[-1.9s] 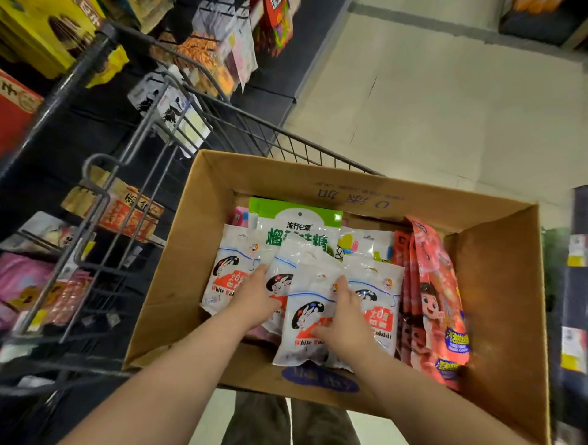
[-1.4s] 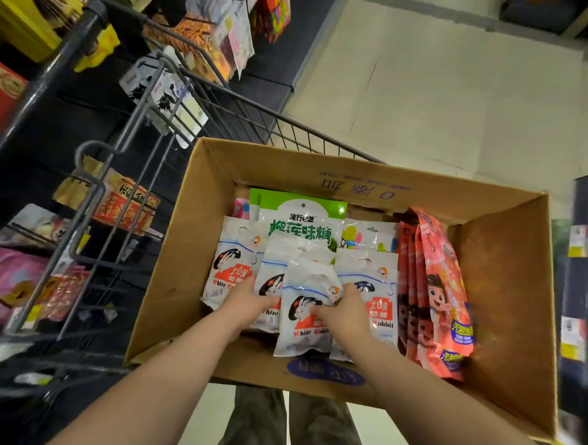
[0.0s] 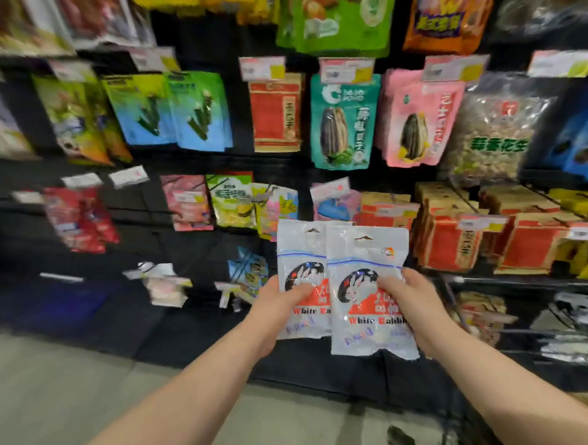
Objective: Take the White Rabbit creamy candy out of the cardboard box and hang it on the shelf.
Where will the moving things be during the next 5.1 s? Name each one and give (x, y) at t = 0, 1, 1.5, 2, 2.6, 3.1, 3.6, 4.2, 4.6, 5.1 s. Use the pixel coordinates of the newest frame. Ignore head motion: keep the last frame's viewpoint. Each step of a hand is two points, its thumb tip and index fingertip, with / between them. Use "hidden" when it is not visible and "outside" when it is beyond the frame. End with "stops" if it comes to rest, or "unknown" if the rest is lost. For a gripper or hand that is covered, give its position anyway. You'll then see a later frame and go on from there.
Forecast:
White Rabbit candy bag: (369, 292) (29, 252) (67, 225) (53, 221) (57, 212) (59, 211) (60, 208) (72, 204) (65, 190) (65, 190)
White Rabbit candy bag: (305, 279) outside outside (6, 234) (21, 230) (22, 228) (21, 228) (29, 229) (50, 229) (80, 221)
left hand: (312, 287)/(311, 281) outside outside (4, 237)/(11, 236) (21, 233)/(28, 231) (24, 231)/(28, 229) (24, 231)/(27, 228) (29, 232)/(37, 231) (50, 235)/(55, 230) (81, 217)/(90, 223)
right hand: (377, 283)/(372, 277) (45, 230)/(47, 238) (81, 209)/(84, 217) (82, 210)/(82, 213) (91, 199)/(87, 208) (97, 201)/(92, 208) (97, 199)/(97, 201) (106, 192)/(109, 196) (101, 203)/(108, 204) (95, 198)/(99, 200)

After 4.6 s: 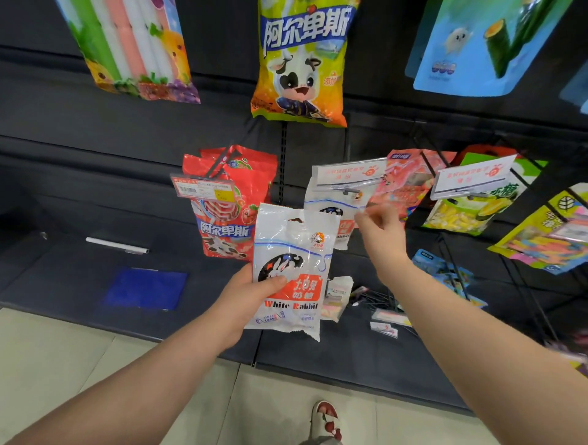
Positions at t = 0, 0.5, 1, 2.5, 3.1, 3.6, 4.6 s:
White Rabbit candy bag: (293, 271) (345, 256) (341, 242) (333, 216) (336, 209) stops
left hand: (286, 279)/(286, 265) (332, 242)/(334, 249) (327, 231)/(329, 235) (320, 202)/(312, 205) (334, 262)/(319, 218) (489, 359)/(468, 283) unknown
right hand: (358, 212)/(359, 211) (364, 207)/(361, 207) (358, 191)/(360, 192) (354, 192)/(355, 188) (370, 264)/(380, 227) (564, 399)/(570, 337) unknown

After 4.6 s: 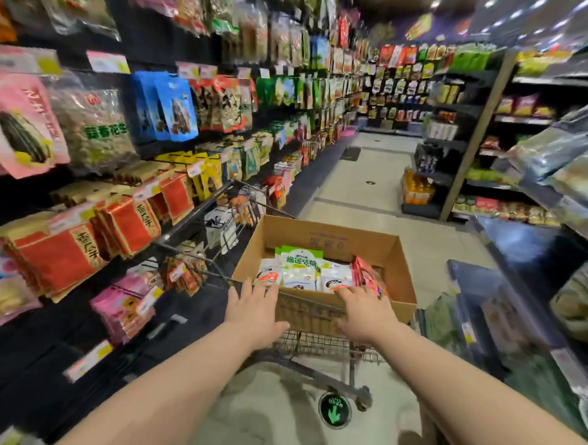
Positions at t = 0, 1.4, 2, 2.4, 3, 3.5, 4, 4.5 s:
White Rabbit candy bag: (336, 278) (334, 282) (330, 281) (312, 242) (158, 315) outside hidden hidden
White Rabbit candy bag: (299, 280) (303, 286) (304, 284) (284, 252) (79, 393) hidden hidden hidden
left hand: (291, 317)/(275, 277) (307, 287)/(284, 283) (297, 282)/(293, 286) (275, 252)/(279, 252) (11, 405)/(44, 403) unknown
right hand: (334, 316)/(335, 286) (330, 287)/(344, 280) (332, 279)/(335, 278) (309, 235)/(309, 234) (135, 281)/(134, 297) outside unknown

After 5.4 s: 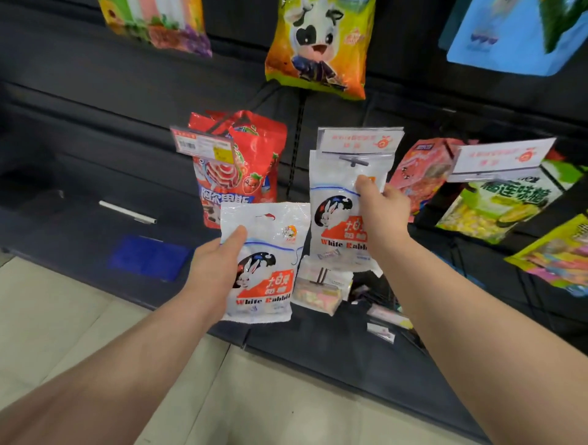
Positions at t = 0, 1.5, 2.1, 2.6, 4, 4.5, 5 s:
White Rabbit candy bag: (347, 213) (350, 165) hidden hidden hidden hidden hidden
White Rabbit candy bag: (263, 262) (338, 231) (340, 214) (336, 208) hidden hidden hidden
left hand: (248, 227)/(257, 240) (326, 194)/(329, 203) (331, 174)/(330, 186) (336, 164)/(326, 182) outside unknown
right hand: (361, 180)/(360, 195) (366, 193)/(363, 195) (369, 175)/(366, 176) (363, 170)/(361, 174) outside unknown

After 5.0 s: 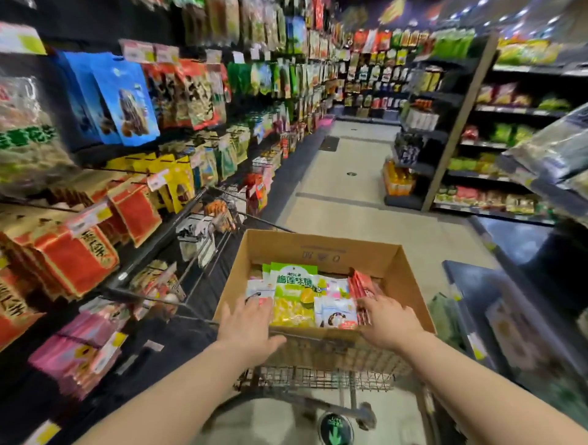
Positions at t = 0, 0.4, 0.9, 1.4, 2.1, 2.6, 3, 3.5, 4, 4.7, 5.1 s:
White Rabbit candy bag: (338, 315) (338, 315) (338, 315) (336, 314) (328, 311) (316, 278) (282, 235) (161, 290) hidden hidden hidden
White Rabbit candy bag: (260, 294) (260, 294) (260, 294) (259, 301) (276, 307) (274, 283) (235, 254) (67, 364) hidden hidden hidden
left hand: (286, 329)/(270, 292) (289, 289)/(277, 264) (279, 295)/(260, 283) (269, 305)/(252, 303) (273, 308)/(261, 304) (272, 283)/(271, 281) (234, 255)/(232, 251) (60, 368)/(52, 361) unknown
right hand: (351, 325)/(356, 298) (356, 300)/(360, 291) (339, 311)/(349, 306) (330, 322)/(333, 310) (332, 313)/(338, 309) (316, 267)/(320, 276) (278, 225)/(277, 228) (147, 266)/(147, 268) unknown

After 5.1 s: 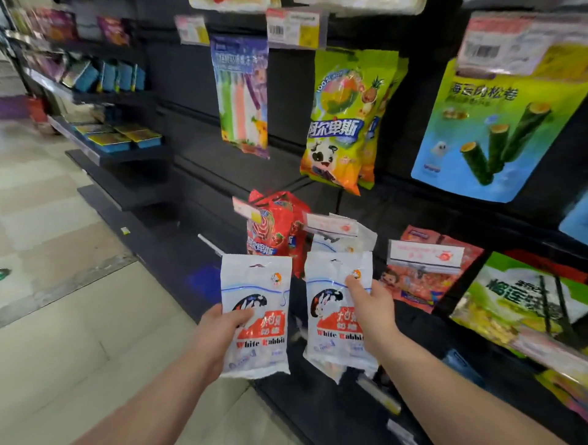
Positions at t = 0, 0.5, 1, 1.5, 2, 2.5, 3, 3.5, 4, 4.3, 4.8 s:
White Rabbit candy bag: (339, 310) (311, 282) (316, 278) (324, 270) (334, 268) (348, 223) (348, 223) (348, 223) (348, 223) (348, 223) hidden
White Rabbit candy bag: (255, 316) (240, 274) (240, 263) (247, 262) (262, 271) (307, 286) (313, 274) (321, 270) (333, 259) (333, 264) (330, 255)
left hand: (253, 314)/(251, 309) (239, 273)/(242, 269) (243, 265)/(248, 259) (250, 264)/(254, 258) (264, 274)/(269, 267) (310, 276)/(316, 283) (312, 245)/(320, 268) (322, 243)/(325, 265) (334, 247)/(336, 250) (331, 248)/(328, 255) (311, 293)/(314, 258)
right hand: (348, 274)/(345, 278) (330, 258)/(328, 262) (337, 254)/(339, 259) (343, 250)/(344, 253) (351, 249)/(362, 263) (337, 269)/(336, 270) (343, 250)/(340, 252) (346, 247)/(343, 253) (361, 244)/(357, 241) (361, 248)/(361, 253) (345, 306)/(374, 291)

